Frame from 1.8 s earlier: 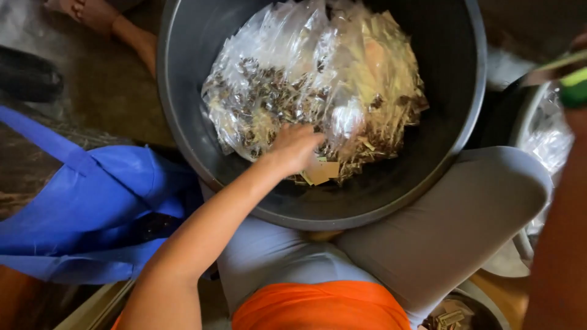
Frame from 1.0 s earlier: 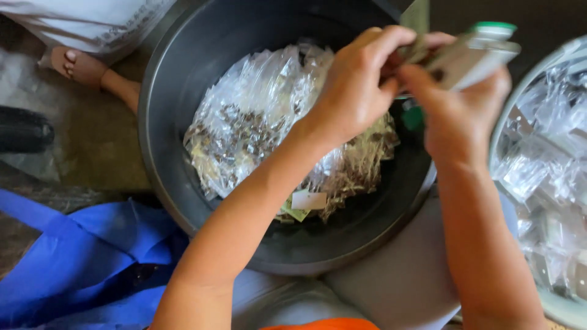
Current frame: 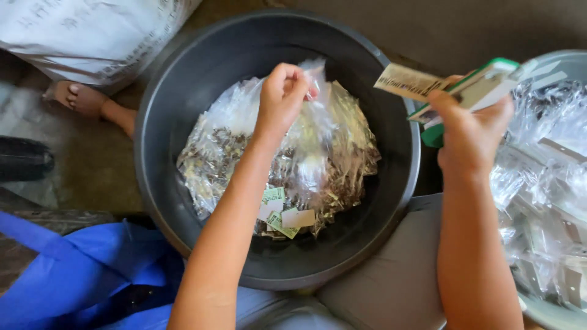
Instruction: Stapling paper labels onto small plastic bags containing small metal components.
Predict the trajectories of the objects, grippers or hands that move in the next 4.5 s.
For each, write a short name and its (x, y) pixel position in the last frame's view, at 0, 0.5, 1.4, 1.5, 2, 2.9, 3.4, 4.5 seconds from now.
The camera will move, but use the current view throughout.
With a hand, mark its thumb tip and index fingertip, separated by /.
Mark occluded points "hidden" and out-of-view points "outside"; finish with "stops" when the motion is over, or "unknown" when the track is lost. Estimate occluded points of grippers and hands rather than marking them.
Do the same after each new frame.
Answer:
green and white stapler: (468, 96) (406, 112) (427, 131) (429, 136) (402, 120) (458, 110) (384, 107) (448, 133)
printed paper label: (410, 83) (328, 107) (325, 157) (327, 161) (357, 161) (396, 106) (342, 109) (334, 140)
small clear plastic bag of parts: (316, 101) (326, 101) (319, 190) (320, 195) (346, 201) (376, 135) hidden hidden
small clear plastic bag of parts: hidden hidden hidden hidden hidden (281, 87) (313, 120) (318, 177)
left hand: (306, 82)/(306, 83) (319, 157)/(301, 138) (328, 158)/(321, 145) (334, 162)/(322, 153) (359, 165)/(349, 165) (284, 102)/(282, 99) (315, 134)/(324, 122) (327, 152)/(302, 132)
right hand: (441, 98)/(459, 83) (360, 122)/(381, 113) (437, 114)/(434, 89) (427, 111)/(435, 94) (394, 105)/(394, 113) (427, 113)/(439, 106) (349, 114)/(371, 107) (399, 120)/(426, 104)

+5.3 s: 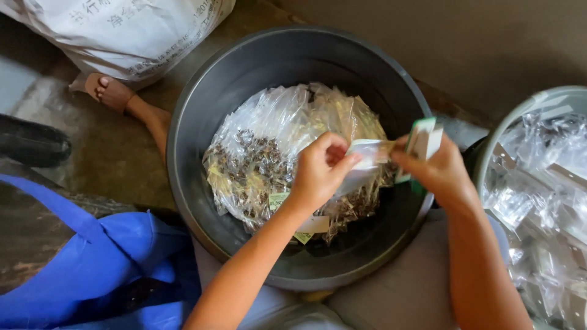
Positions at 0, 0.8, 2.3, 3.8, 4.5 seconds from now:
green and white stapler: (420, 147) (469, 142) (449, 137) (429, 153) (411, 167)
printed paper label: (371, 149) (415, 128) (379, 143) (383, 135) (359, 159)
small clear plastic bag of parts: (358, 174) (392, 151) hidden hidden hidden
small clear plastic bag of parts: hidden (291, 101) (354, 191) (362, 162) (350, 70)
left hand: (366, 157)/(353, 151) (284, 109)/(280, 108) (371, 150)/(371, 136) (395, 173)/(352, 120) (358, 146)/(326, 67)
right hand: (392, 155)/(408, 145) (436, 145)/(445, 136) (403, 133)/(425, 132) (390, 154)/(412, 149) (384, 171)/(397, 167)

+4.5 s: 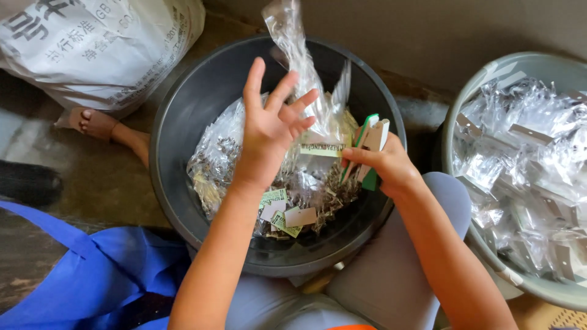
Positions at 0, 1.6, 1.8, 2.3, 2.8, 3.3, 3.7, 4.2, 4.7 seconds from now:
green and white stapler: (369, 147) hidden outside (524, 172) (437, 132) (376, 106) (418, 97) (369, 125) (390, 100)
small clear plastic bag of parts: (298, 69) hidden outside hidden hidden hidden hidden hidden hidden
printed paper label: hidden (288, 197) (282, 201) (269, 189) (268, 188) (334, 126) (372, 97) (332, 140) (343, 103)
small clear plastic bag of parts: hidden hidden hidden hidden hidden hidden (274, 128) (286, 137) (277, 154)
left hand: (307, 131)/(268, 68) (297, 203)/(300, 193) (283, 206)/(285, 194) (258, 187)/(263, 176) (255, 191)/(259, 188) (317, 112)/(319, 114) (284, 139)/(281, 140) (275, 137)/(275, 135) (266, 142)/(269, 140)
right hand: (346, 154)/(357, 149) outside outside (528, 234)/(524, 222) (427, 124)/(428, 114) (355, 123)/(366, 106) (396, 101)/(406, 90) (345, 142)/(358, 128) (354, 112)/(370, 100)

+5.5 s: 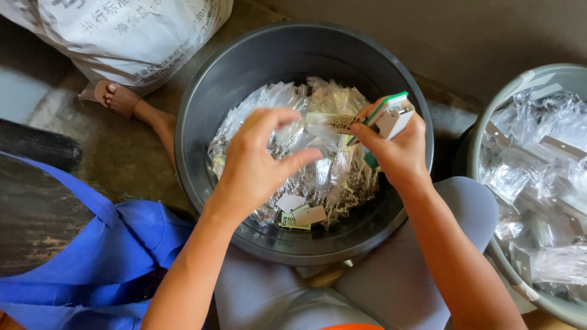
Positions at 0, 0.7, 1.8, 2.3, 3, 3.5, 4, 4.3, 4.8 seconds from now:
green and white stapler: (387, 119) (401, 130) (425, 113) (392, 110) (472, 95) (423, 126) (443, 111) (455, 117) (475, 111)
printed paper label: (332, 122) (345, 134) (342, 139) (361, 143) (421, 85) (383, 132) (373, 107) (393, 128) (381, 125)
small clear plastic bag of parts: (323, 156) (333, 161) (338, 164) (360, 168) (410, 112) (388, 157) hidden hidden hidden
small clear plastic bag of parts: hidden hidden hidden hidden (338, 140) (338, 112) (366, 135) (371, 158) (370, 147)
left hand: (320, 155)/(299, 115) (352, 146)/(334, 77) (342, 147)/(337, 127) (370, 151)/(361, 140) (350, 149)/(337, 157) (334, 120)/(329, 121) (371, 128)/(346, 107) (373, 134)/(395, 120) (372, 132)/(369, 113)
right hand: (347, 129)/(367, 118) (367, 147)/(383, 130) (437, 101)/(429, 91) (397, 82)/(391, 103) (441, 93)/(462, 84) (396, 135)/(416, 122) (403, 111)/(427, 109) (407, 128)/(431, 110) (447, 94)/(460, 86)

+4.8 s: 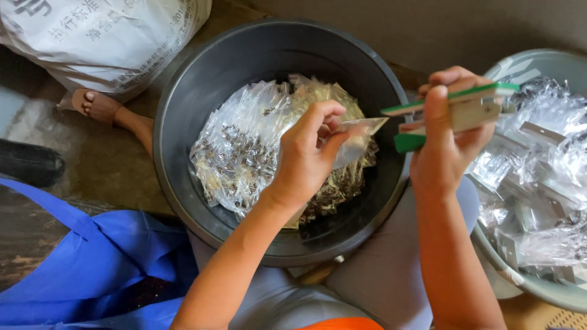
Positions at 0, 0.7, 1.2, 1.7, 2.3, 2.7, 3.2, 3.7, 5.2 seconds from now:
green and white stapler: (449, 110) (415, 105) (437, 109) (420, 130) (404, 118) (416, 132) (427, 123) (398, 95) (364, 147)
printed paper label: (360, 126) (372, 99) (390, 98) (367, 129) (340, 113) (372, 145) (348, 136) (349, 134) (332, 138)
small clear plastic bag of parts: (350, 149) (352, 128) (365, 123) (356, 148) hidden hidden hidden hidden hidden
small clear plastic bag of parts: hidden hidden (287, 143) (309, 117) (361, 106) (350, 170) (340, 162) (347, 164) (329, 162)
left hand: (351, 134)/(346, 116) (358, 108)/(348, 96) (303, 156)/(296, 162) (308, 127)/(299, 120) (358, 159)/(342, 132) (362, 144)/(376, 136) (347, 137)/(351, 126) (350, 144)/(342, 129) (323, 147)/(319, 141)
right hand: (421, 94)/(434, 85) (379, 109)/(399, 96) (403, 110)/(424, 99) (386, 139)/(398, 129) (366, 128)/(383, 118) (376, 148)/(402, 129) (398, 106)/(411, 110) (397, 65)/(393, 91) (346, 142)/(362, 135)

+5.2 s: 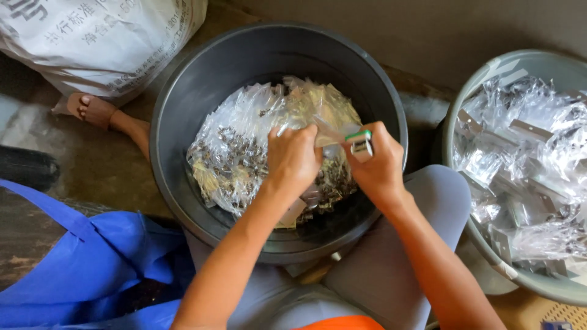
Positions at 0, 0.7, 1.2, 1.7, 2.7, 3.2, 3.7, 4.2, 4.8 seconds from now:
green and white stapler: (360, 145) (378, 138) (544, 111) outside (486, 129) (441, 70) (463, 67) (453, 73) (384, 92)
printed paper label: (328, 138) (342, 146) (481, 118) hidden hidden hidden hidden hidden hidden
small clear plastic bag of parts: (326, 160) (332, 205) (418, 158) outside hidden hidden hidden hidden hidden
printed paper label: hidden hidden hidden (280, 205) (312, 131) (394, 63) (426, 49) (417, 54) (356, 100)
small clear plastic bag of parts: hidden hidden hidden hidden hidden hidden hidden (313, 97) (341, 69)
left hand: (320, 146)/(316, 140) (352, 159)/(355, 124) (329, 215)/(339, 196) (279, 211)/(283, 194) (303, 130)/(303, 120) (329, 51)/(327, 61) (309, 108)/(296, 95) (330, 115)/(329, 112) (338, 95)/(338, 94)
right hand: (342, 141)/(358, 133) (357, 156)/(376, 139) (528, 117)/(519, 122) outside (450, 136)/(458, 133) (404, 79)/(432, 60) (439, 65)/(458, 62) (430, 70)/(447, 65) (354, 110)/(373, 97)

